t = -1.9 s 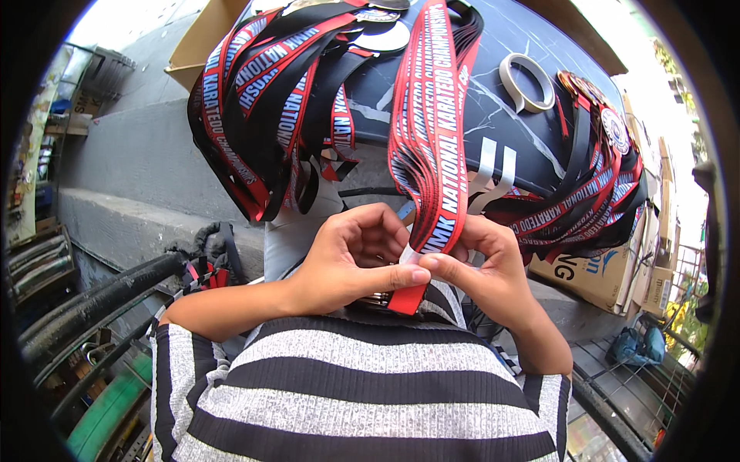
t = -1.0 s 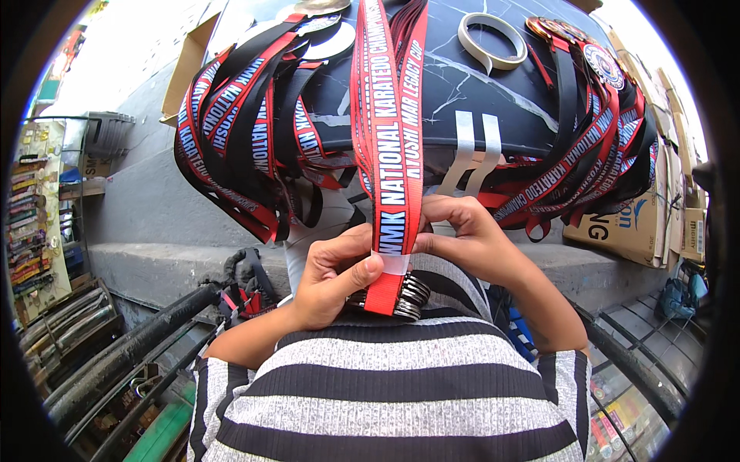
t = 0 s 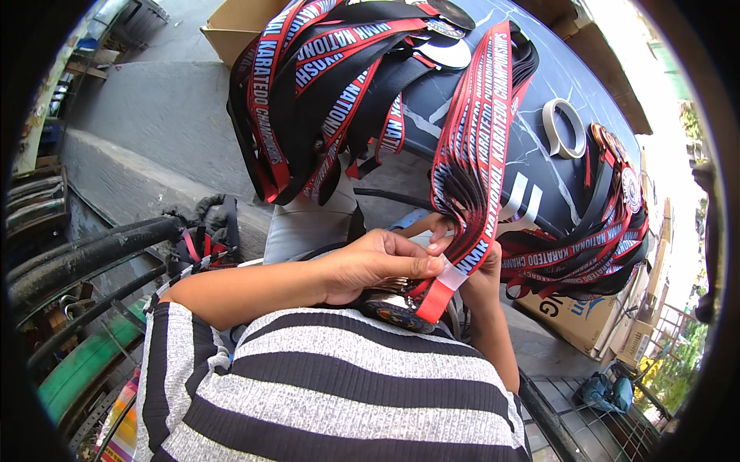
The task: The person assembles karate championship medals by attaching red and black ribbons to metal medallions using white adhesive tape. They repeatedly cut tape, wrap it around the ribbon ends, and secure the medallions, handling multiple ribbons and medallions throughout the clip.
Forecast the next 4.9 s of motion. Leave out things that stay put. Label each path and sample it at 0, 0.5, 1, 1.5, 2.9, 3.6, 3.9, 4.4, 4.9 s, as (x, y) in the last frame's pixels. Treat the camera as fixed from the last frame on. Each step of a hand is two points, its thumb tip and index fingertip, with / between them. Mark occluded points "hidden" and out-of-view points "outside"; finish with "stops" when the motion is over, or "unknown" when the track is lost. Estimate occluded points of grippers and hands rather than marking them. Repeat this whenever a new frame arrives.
bundle of medals with red and black ribbons: (472, 179) (474, 174) (478, 130) (478, 120) (471, 181) (475, 157) (474, 143) (668, 277) (607, 421)
strip of white tape: (451, 275) (444, 259) (451, 275) (446, 281) (433, 271) (420, 265) (421, 260) (448, 280) hidden
left hand: (441, 262)/(437, 272) (446, 271)/(447, 270) (442, 275)/(447, 269) (443, 288)/(444, 272) (424, 295)/(464, 235) (413, 288)/(442, 221) (432, 269)/(440, 221) (461, 309)/(496, 240) (537, 395)/(560, 370)
right hand: (435, 266)/(433, 253) (460, 259)/(458, 238) (431, 235)/(432, 223) (423, 273)/(424, 258) (461, 278)/(449, 286) (505, 254)/(514, 228) (525, 56)/(530, 35) unknown

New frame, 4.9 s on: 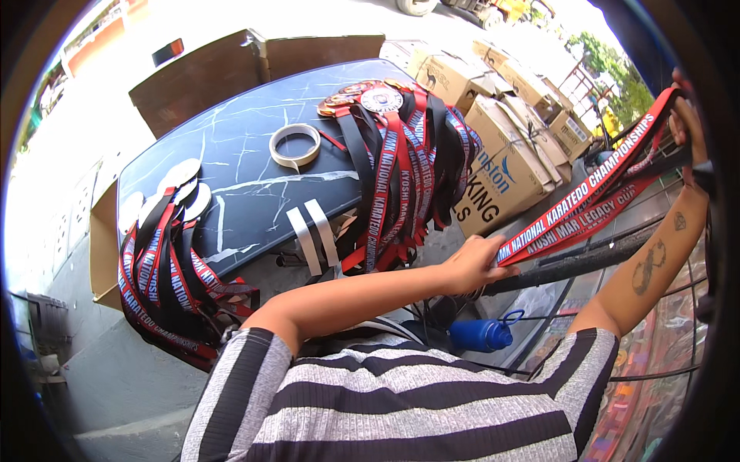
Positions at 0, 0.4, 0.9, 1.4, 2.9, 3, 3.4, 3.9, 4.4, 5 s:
bundle of medals with red and black ribbons: (584, 208) (522, 178) hidden hidden hidden hidden hidden hidden hidden hidden
silver medal with red and black ribbon: hidden hidden hidden hidden (183, 434) (174, 447) (130, 375) (202, 304) (224, 343) (224, 335)
left hand: (512, 279)/(507, 244) (398, 322)/(415, 299) (327, 330)/(335, 294) (285, 348)/(289, 301) outside unknown
right hand: (668, 98)/(666, 77) (546, 102)/(548, 93) (481, 136)/(485, 136) (438, 220)/(439, 222) (255, 350)/(206, 327) (257, 349)/(210, 331) (268, 353)/(262, 344) (237, 331)/(228, 338) (262, 328)/(264, 344) (269, 332)/(264, 341)

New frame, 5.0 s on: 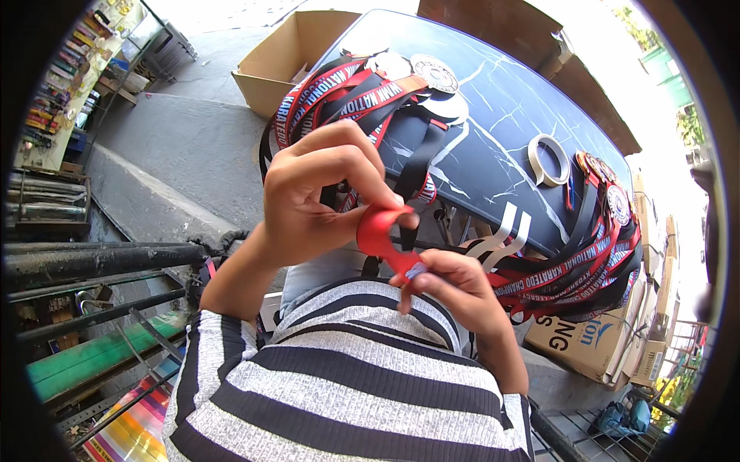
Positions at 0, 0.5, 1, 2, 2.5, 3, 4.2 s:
silver medal with red and black ribbon: (387, 240) (439, 249) (415, 272) (337, 252) (399, 211) (365, 256) (316, 176)
silver medal with red and black ribbon: (419, 167) (419, 167) (419, 167) (421, 194) (419, 269) (386, 304) (320, 206)
left hand: (398, 231)/(393, 202) (396, 265)/(406, 243) (396, 302)/(409, 289) (339, 285)/(391, 233) (424, 264)/(449, 228) (396, 286)/(423, 268) (363, 195)/(411, 229)
right hand: (419, 277)/(399, 274) (426, 261)/(415, 246) (405, 292)/(408, 252) (407, 240)/(413, 217) (432, 348)/(405, 278) (412, 301)/(398, 245) (398, 276)/(394, 269)

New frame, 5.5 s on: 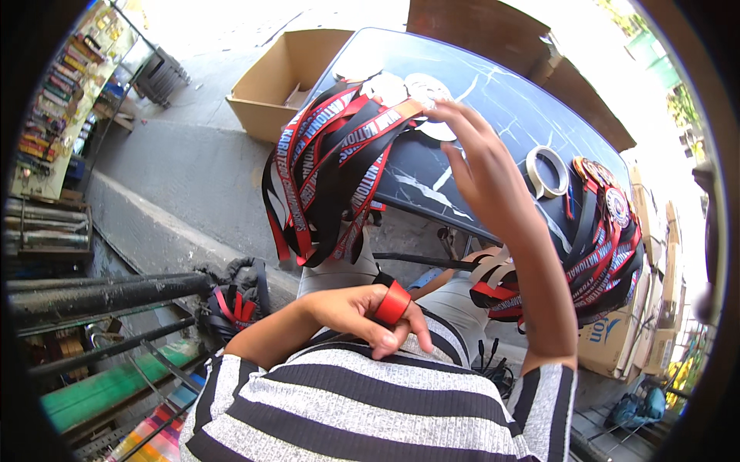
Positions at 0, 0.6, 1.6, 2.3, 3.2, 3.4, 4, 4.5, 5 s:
silver medal with red and black ribbon: (392, 304) (391, 269) (347, 265) (371, 254) (368, 237) (405, 266) (326, 263) (340, 252) (343, 273)
silver medal with red and black ribbon: (364, 136) (373, 136) (361, 245) (403, 268) (455, 289) (438, 285) hidden hidden hidden
left hand: (394, 345)/(423, 346) (421, 297)/(443, 248) (402, 279)/(400, 252) (410, 266)/(422, 259) (403, 263)/(410, 255) (386, 261)/(429, 287) (291, 240)/(328, 326) (337, 237)/(356, 268) (380, 297)/(398, 278)
right hand: (447, 156)/(432, 123) (435, 129)/(431, 101) (394, 295)/(394, 285) (402, 300)/(394, 287) (453, 309)/(438, 299) (435, 316)/(433, 291) (450, 271)/(456, 254) (462, 177)/(445, 149) (430, 122)/(417, 109)

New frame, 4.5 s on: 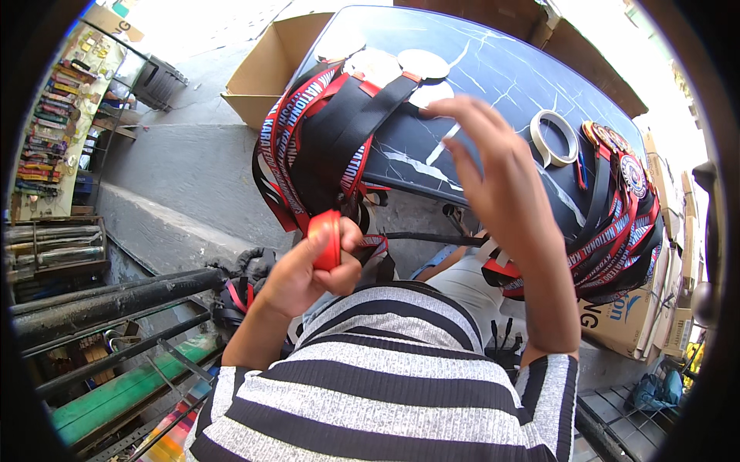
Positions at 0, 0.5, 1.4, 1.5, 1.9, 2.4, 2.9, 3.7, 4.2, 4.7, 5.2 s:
silver medal with red and black ribbon: (326, 239) (330, 260) (329, 239) (326, 226) (387, 276) (347, 258) (345, 250) (385, 281) (359, 250) (327, 250) (295, 251)
silver medal with red and black ribbon: (361, 125) (361, 128) (351, 238) (350, 241) (369, 293) (399, 279) (391, 267) hidden hidden hidden hidden
silver medal with red and black ribbon: hidden hidden hidden hidden (356, 152) (356, 152) (356, 152) (357, 145) (348, 134) (343, 245) (351, 243)
left hand: (320, 224)/(346, 254) (369, 285)/(389, 263) (367, 235)/(378, 218) (368, 238)/(378, 224) (416, 315)/(429, 301) (390, 271)/(399, 262) (396, 268)/(384, 261) (384, 318)/(417, 325) (377, 261)/(397, 219) (364, 249)/(363, 231) (341, 242)/(341, 233)
right hand: (454, 148)/(431, 119) (418, 93)/(403, 81) (404, 265)/(408, 262) (405, 263)/(409, 264) (404, 281)/(392, 269) (427, 281)/(420, 276) (410, 282)/(405, 281) (419, 134)/(383, 109) (382, 117)/(374, 103) (388, 274)/(389, 263) (410, 266)/(413, 257)

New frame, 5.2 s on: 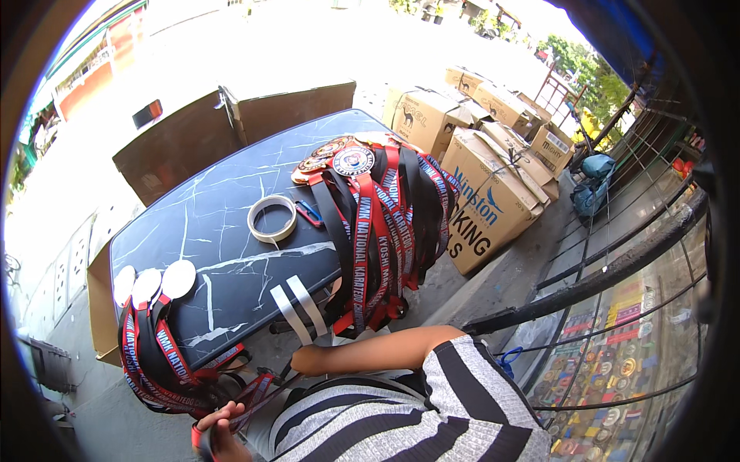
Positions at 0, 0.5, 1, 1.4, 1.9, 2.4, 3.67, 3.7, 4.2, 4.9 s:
silver medal with red and black ribbon: (202, 439) (212, 416) (228, 424) (237, 422) (249, 419) (237, 415) (226, 429) (227, 426) (222, 415) (209, 422)
silver medal with red and black ribbon: (249, 404) (250, 385) (260, 407) (270, 432) hidden hidden hidden hidden hidden hidden
silver medal with red and black ribbon: hidden (171, 358) (171, 358) (171, 358) (171, 358) (174, 359) (280, 369) (278, 366) (257, 386) (247, 399)
left hand: (217, 415)/(216, 409) (225, 397)/(225, 386) (260, 437)/(256, 425) (282, 447)/(286, 429) (274, 438)/(288, 425) (263, 416)/(243, 377) (251, 414)/(249, 409) (252, 411)/(249, 406) (260, 406)/(244, 403) (235, 416)/(216, 410)
right hand: (305, 378)/(302, 371) (286, 398)/(281, 401) (267, 424)/(258, 415) (248, 445)/(243, 437) (175, 281)/(143, 289) (162, 326)/(159, 320) (296, 374)/(290, 375) (297, 376)/(290, 377) (279, 386)/(275, 392) (273, 407)/(282, 413)

